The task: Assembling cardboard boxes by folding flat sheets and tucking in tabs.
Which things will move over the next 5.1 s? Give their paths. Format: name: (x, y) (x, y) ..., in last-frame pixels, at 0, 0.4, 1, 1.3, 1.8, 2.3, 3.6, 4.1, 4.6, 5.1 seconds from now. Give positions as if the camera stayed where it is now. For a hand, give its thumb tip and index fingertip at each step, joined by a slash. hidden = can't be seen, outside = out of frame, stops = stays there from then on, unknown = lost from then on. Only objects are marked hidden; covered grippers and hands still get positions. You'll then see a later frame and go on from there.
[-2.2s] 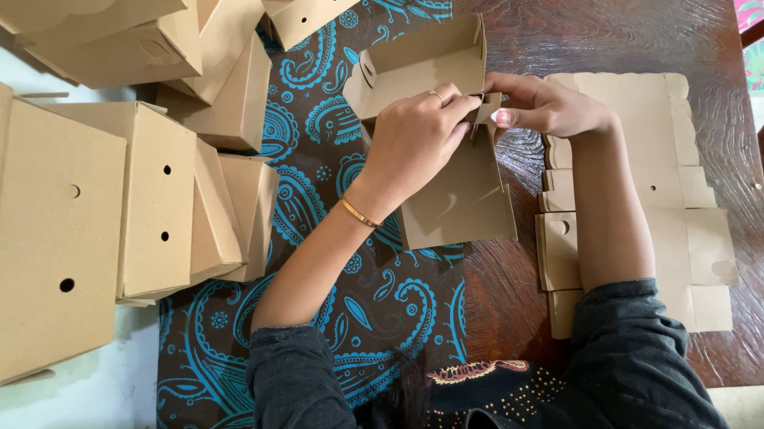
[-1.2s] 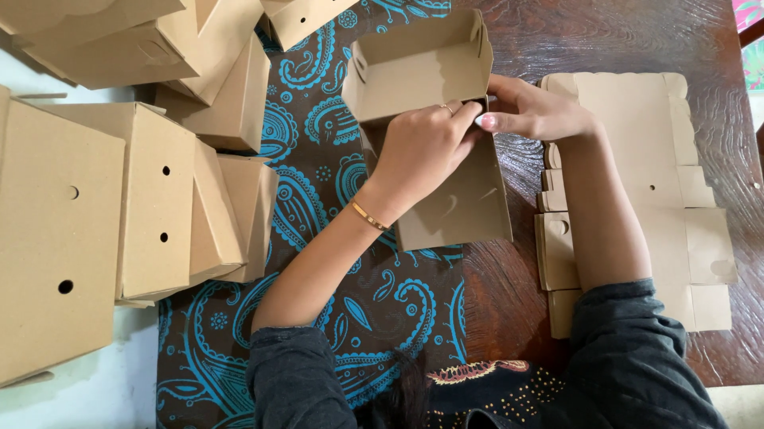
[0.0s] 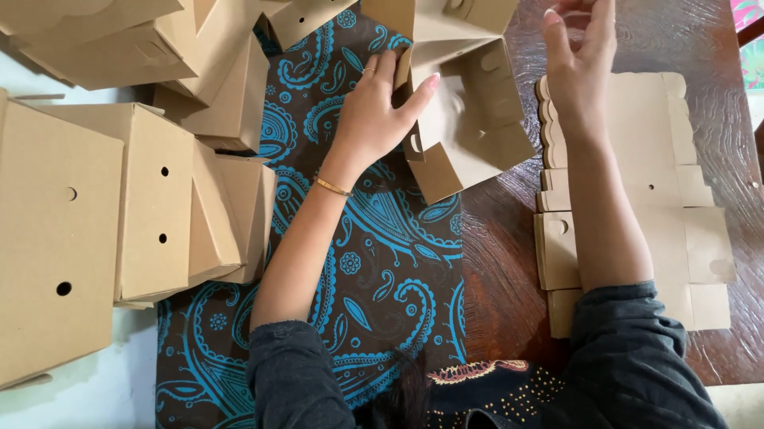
brown cardboard clamshell box: (460, 83) (477, 95) (492, 95) (496, 101) (495, 101) (489, 104) (479, 113) (468, 118) (469, 125) (477, 107)
left hand: (434, 82)/(406, 74) (480, 121)/(434, 45) (483, 147)/(470, 53) (484, 132)/(467, 53) (449, 86)/(414, 100) (435, 65)/(412, 103) (466, 85)/(440, 103) (460, 86)/(428, 101) (457, 91)/(432, 98) (474, 122)/(445, 62)
right hand: (550, 18)/(555, 9) (451, 95)/(471, 62) (504, 47)/(504, 66) (513, 41)/(512, 56) (517, 39)/(513, 47) (485, 74)/(484, 60) (464, 92)/(460, 73) (465, 102)/(446, 81) (460, 110)/(441, 86) (469, 96)/(447, 57)

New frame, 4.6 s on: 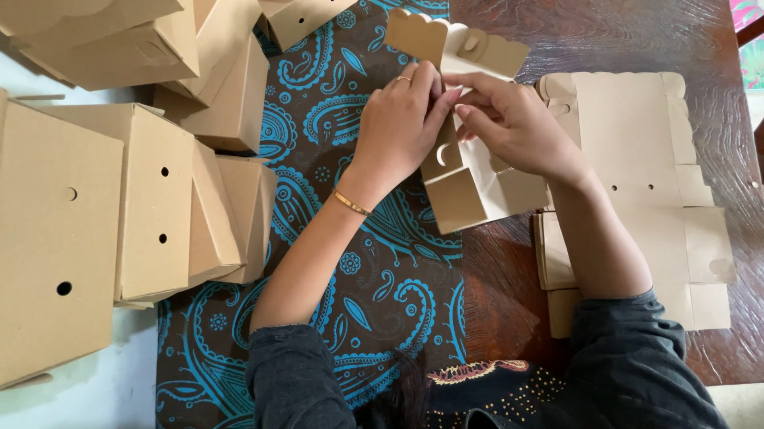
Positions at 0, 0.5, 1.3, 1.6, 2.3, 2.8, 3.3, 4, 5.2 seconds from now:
brown cardboard clamshell box: (468, 125) (476, 108) (466, 114) (464, 96) (402, 191) (421, 167) (404, 174) (393, 158) (393, 161)
left hand: (456, 91)/(431, 98) (473, 122)/(444, 63) (450, 101)/(460, 48) (422, 73)/(408, 6) (398, 98)/(426, 99) (453, 92)/(417, 99) (461, 109)/(434, 112) (408, 89)/(405, 94) (420, 95)/(425, 72)
right hand: (459, 110)/(440, 87) (467, 97)/(446, 58) (523, 25)/(531, 41) (543, 60)/(548, 76) (445, 171)/(454, 94) (449, 112)/(467, 64) (445, 124)/(440, 69) (436, 92)/(454, 98) (443, 85)/(454, 97)

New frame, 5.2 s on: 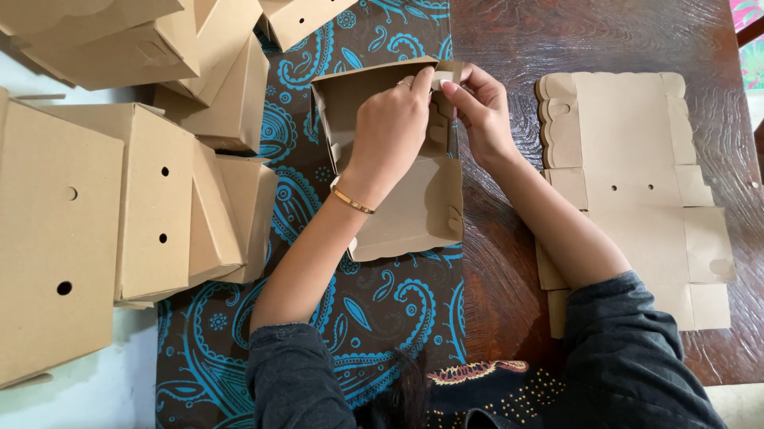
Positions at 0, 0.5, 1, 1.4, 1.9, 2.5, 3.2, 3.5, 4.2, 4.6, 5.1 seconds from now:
brown cardboard clamshell box: (394, 161) (394, 161) (394, 157) (393, 155) (392, 155) (393, 160) (498, 131) (508, 119) (478, 124) (490, 119) (477, 133)
left hand: (421, 94)/(427, 71) (419, 98)/(426, 76) (419, 92)/(429, 71) (421, 92)/(428, 74) (416, 94)/(427, 78) (438, 103)/(438, 84) (453, 75)/(459, 41) (470, 84)/(414, 5) (474, 103)/(436, 17) (470, 133)/(482, 34) (477, 104)/(458, 60)
right hand: (445, 85)/(456, 97) (444, 85)/(457, 97) (447, 82)/(459, 96) (442, 83)/(458, 97) (450, 80)/(452, 81) (447, 98)/(428, 58) (548, 28)/(500, 27) (592, 2)/(526, 12) (474, 84)/(492, 45) (552, 23)/(553, 31) (533, 31)/(533, 36)

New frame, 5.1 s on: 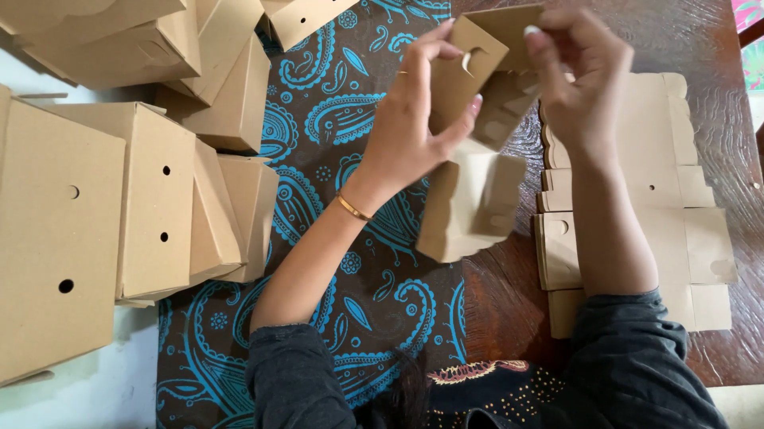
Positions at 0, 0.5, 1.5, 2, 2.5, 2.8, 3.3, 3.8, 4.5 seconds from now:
brown cardboard clamshell box: (477, 133) (460, 143) (460, 145) (460, 145) (460, 145) (459, 145) (461, 145) (462, 149) (457, 128)
left hand: (478, 104)/(458, 60) (456, 90)/(451, 64) (457, 73)/(458, 66) (463, 76)/(460, 68) (463, 78)/(462, 73) (465, 79)/(463, 71) (465, 77)/(448, 57) (469, 82)/(449, 30) (424, 55)/(390, 4)
right hand: (534, 31)/(534, 37) (474, 73)/(475, 70) (470, 76)/(474, 70) (476, 74)/(475, 64) (485, 70)/(482, 69) (484, 72)/(482, 70) (477, 73)/(479, 64) (494, 74)/(473, 75) (513, 57)/(490, 46)

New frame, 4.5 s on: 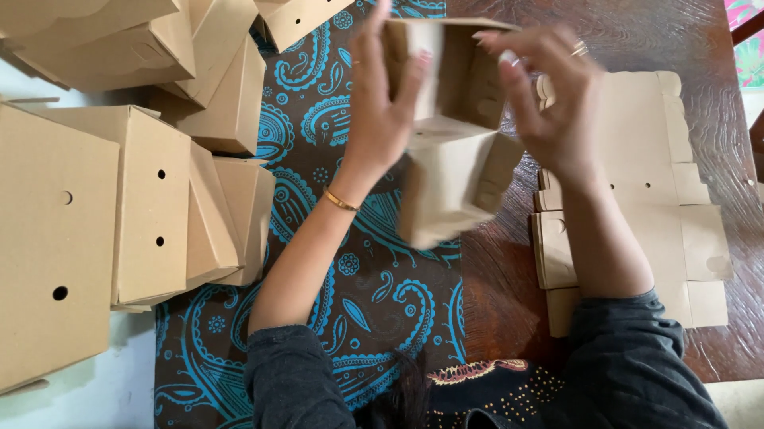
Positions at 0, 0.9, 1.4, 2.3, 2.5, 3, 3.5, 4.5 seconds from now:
brown cardboard clamshell box: (454, 129) (523, 65) (511, 69) (492, 87) (486, 89) (473, 101) (463, 158) (525, 12)
left hand: (420, 56)/(386, 5) (419, 67)/(409, 12) (400, 43)/(420, 14) (439, 82)/(423, 36) (443, 83)/(425, 36) (439, 77)/(417, 26) (454, 99)/(453, 70) (423, 129)/(403, 77)
right hand: (509, 57)/(485, 46) (539, 106)/(580, 23) (542, 64)/(585, 2) (589, 33)/outside (578, 44)/(542, 13) (545, 67)/(532, 21) (514, 147)/(479, 99) (467, 79)/(481, 37)

